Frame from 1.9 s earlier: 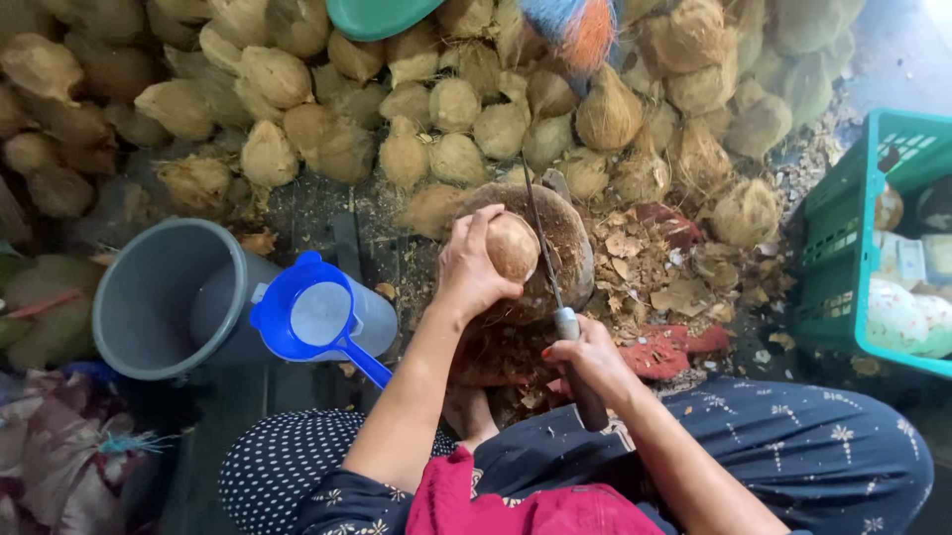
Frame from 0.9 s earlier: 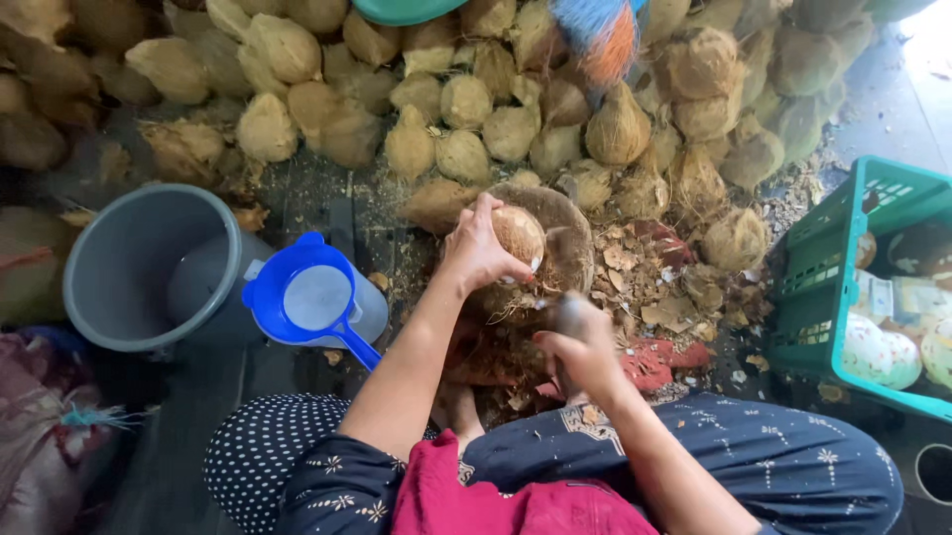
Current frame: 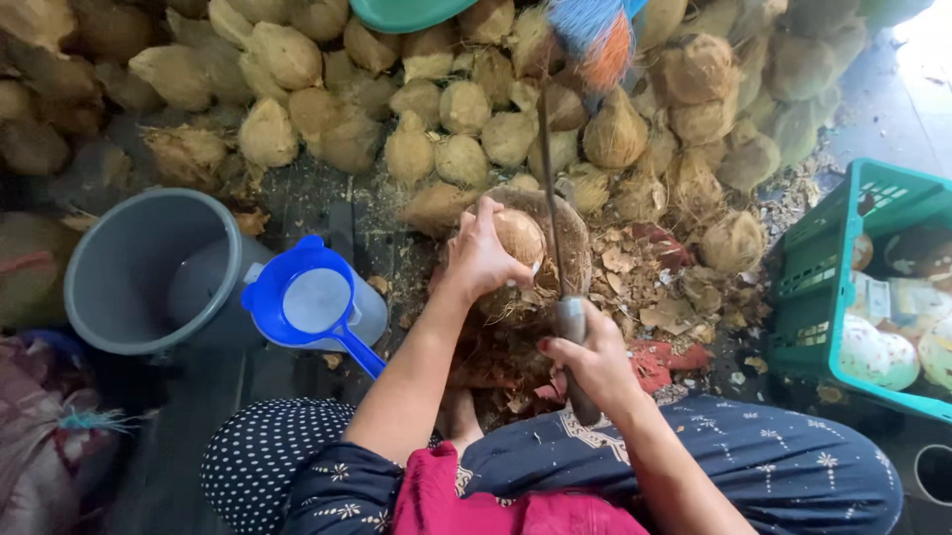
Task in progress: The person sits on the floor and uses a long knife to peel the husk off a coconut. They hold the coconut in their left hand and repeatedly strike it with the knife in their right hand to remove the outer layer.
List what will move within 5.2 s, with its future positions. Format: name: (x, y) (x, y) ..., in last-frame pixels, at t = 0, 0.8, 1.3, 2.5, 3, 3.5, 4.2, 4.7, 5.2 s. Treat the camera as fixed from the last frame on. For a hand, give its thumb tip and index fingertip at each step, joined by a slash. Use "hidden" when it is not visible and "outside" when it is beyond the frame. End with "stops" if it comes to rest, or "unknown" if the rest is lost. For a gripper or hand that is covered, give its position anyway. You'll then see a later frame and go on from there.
long curved knife: (559, 253) (552, 278) (539, 293) (553, 289) (551, 286) (563, 296) (562, 283) (554, 269) (548, 282)
left hand: (533, 288)/(501, 211) (531, 287)/(494, 213) (526, 281)/(492, 210) (522, 292)/(516, 217) (518, 292)/(516, 214) (535, 292)/(524, 215) (526, 289)/(518, 215) stops
right hand: (545, 345)/(555, 325) (536, 343)/(543, 337) (525, 347)/(529, 345) (534, 350)/(540, 348) (533, 339)/(539, 342) (535, 341)/(546, 329) (539, 336)/(549, 329) (531, 342)/(540, 339) (526, 340)/(536, 332)

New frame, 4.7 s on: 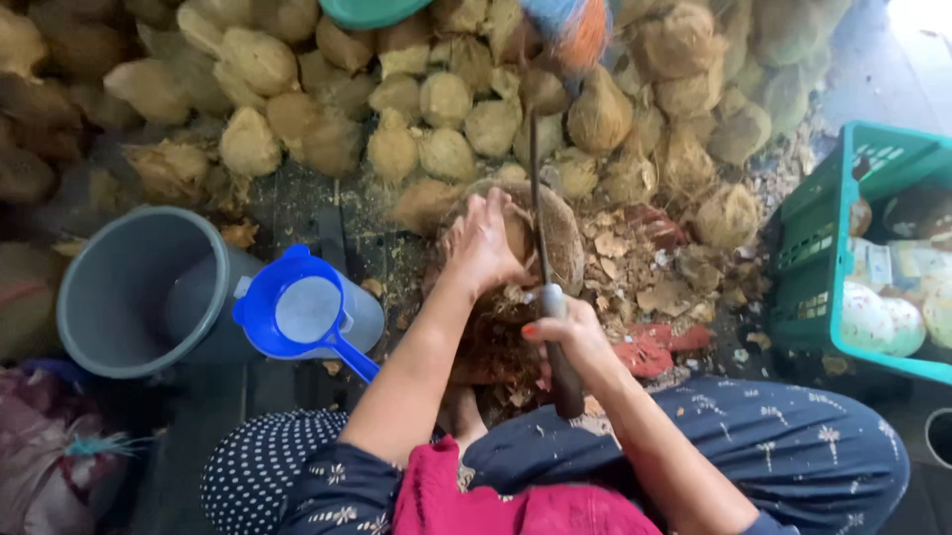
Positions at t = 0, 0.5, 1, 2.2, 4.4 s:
long curved knife: (543, 259) (539, 272) (565, 246) (545, 275) (544, 255)
left hand: (526, 283)/(501, 201) (517, 279)/(501, 204) (521, 282)/(509, 205) (512, 280)/(510, 205) outside
right hand: (525, 333)/(534, 330) (520, 331)/(531, 323) (554, 346)/(558, 325) (528, 328)/(537, 327) (532, 318)/(547, 314)

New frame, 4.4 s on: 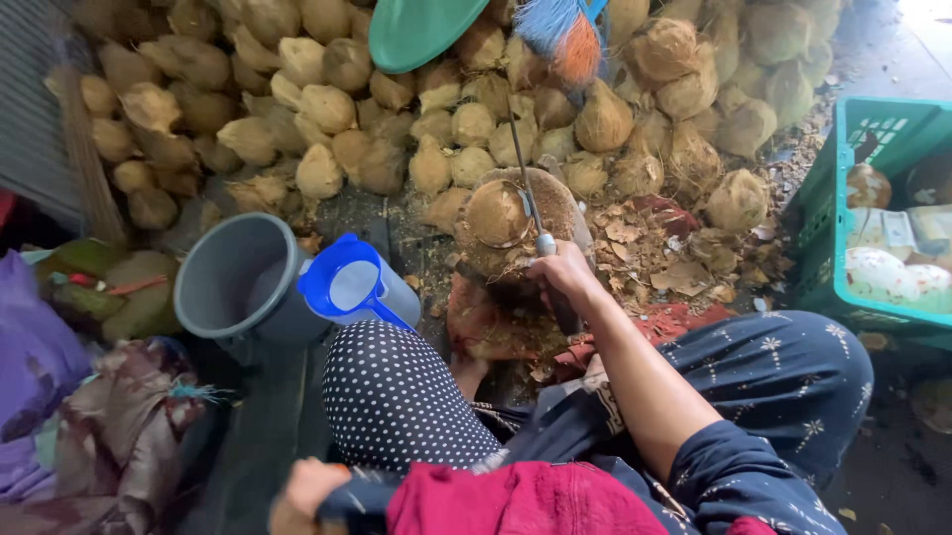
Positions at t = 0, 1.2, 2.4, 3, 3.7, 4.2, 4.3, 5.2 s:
long curved knife: (537, 218) (543, 235) (540, 254) (543, 249) (560, 180) (545, 216) (565, 214) (573, 178)
left hand: (346, 486)/(338, 490) (518, 263)/(501, 193) (524, 251)/(496, 189) (528, 256)/(499, 181) (526, 252)/(505, 191) (523, 257)/(509, 199) (522, 256)/(510, 197) (518, 266)/(519, 205)
right hand: (531, 275)/(543, 270) (537, 297)/(541, 289) (521, 302)/(527, 302) (526, 303)/(537, 297) (547, 278)/(556, 262) (531, 293)/(542, 281) (535, 274)/(551, 272) (544, 275)/(555, 268)

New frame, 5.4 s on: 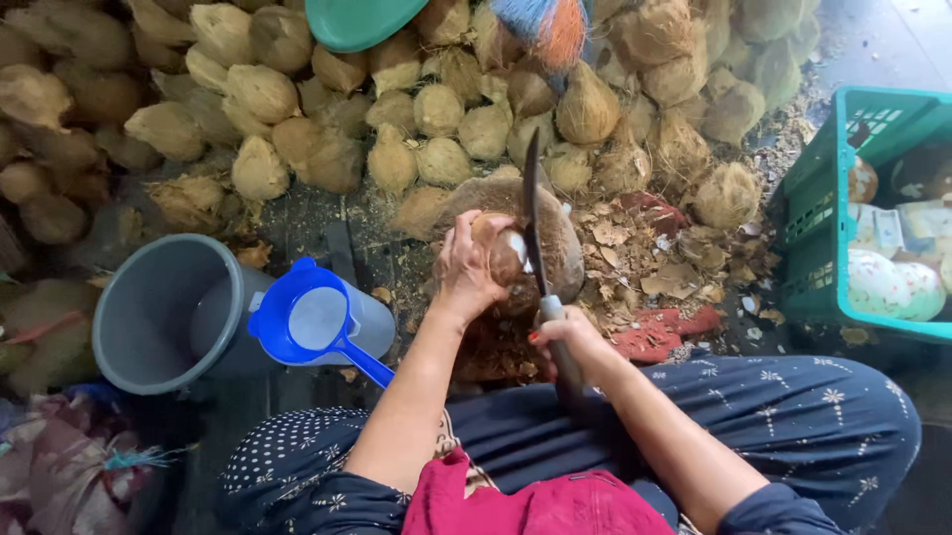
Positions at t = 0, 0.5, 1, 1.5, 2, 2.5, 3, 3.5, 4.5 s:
long curved knife: (541, 279) (619, 204) (547, 270) (545, 289) (539, 279) (569, 238) (561, 274) (550, 291) (607, 197)
left hand: (516, 289)/(506, 223) (519, 291)/(514, 227) (518, 291)/(507, 226) (515, 288)/(521, 230) (513, 285)/(495, 218) (512, 284)/(466, 219) (525, 278)/(487, 216) (518, 271)/(482, 215) (511, 275)/(501, 203)
right hand: (529, 337)/(538, 337) (559, 311)/(579, 301) (536, 325)/(546, 321) (541, 340)/(546, 343) (535, 329)/(539, 326) (555, 303)/(569, 280) (553, 333)/(558, 318) (543, 353)/(549, 339) (562, 302)/(577, 283)

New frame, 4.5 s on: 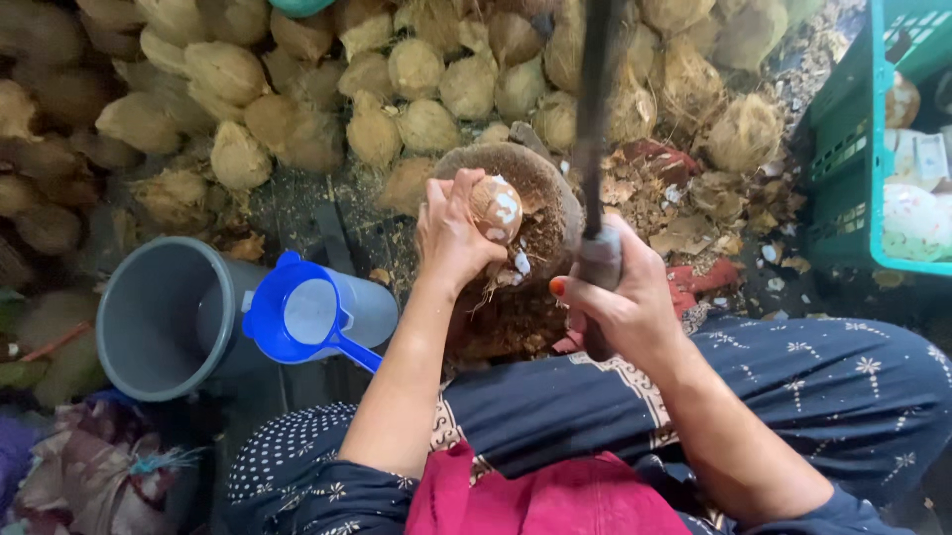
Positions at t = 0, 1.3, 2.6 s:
long curved knife: (592, 163) (542, 236) (541, 231)
left hand: (499, 254)/(480, 177) (520, 254)/(488, 186) (506, 254)/(485, 181)
right hand: (551, 286)/(566, 263) (534, 310)/(539, 292) (535, 304)/(542, 288)

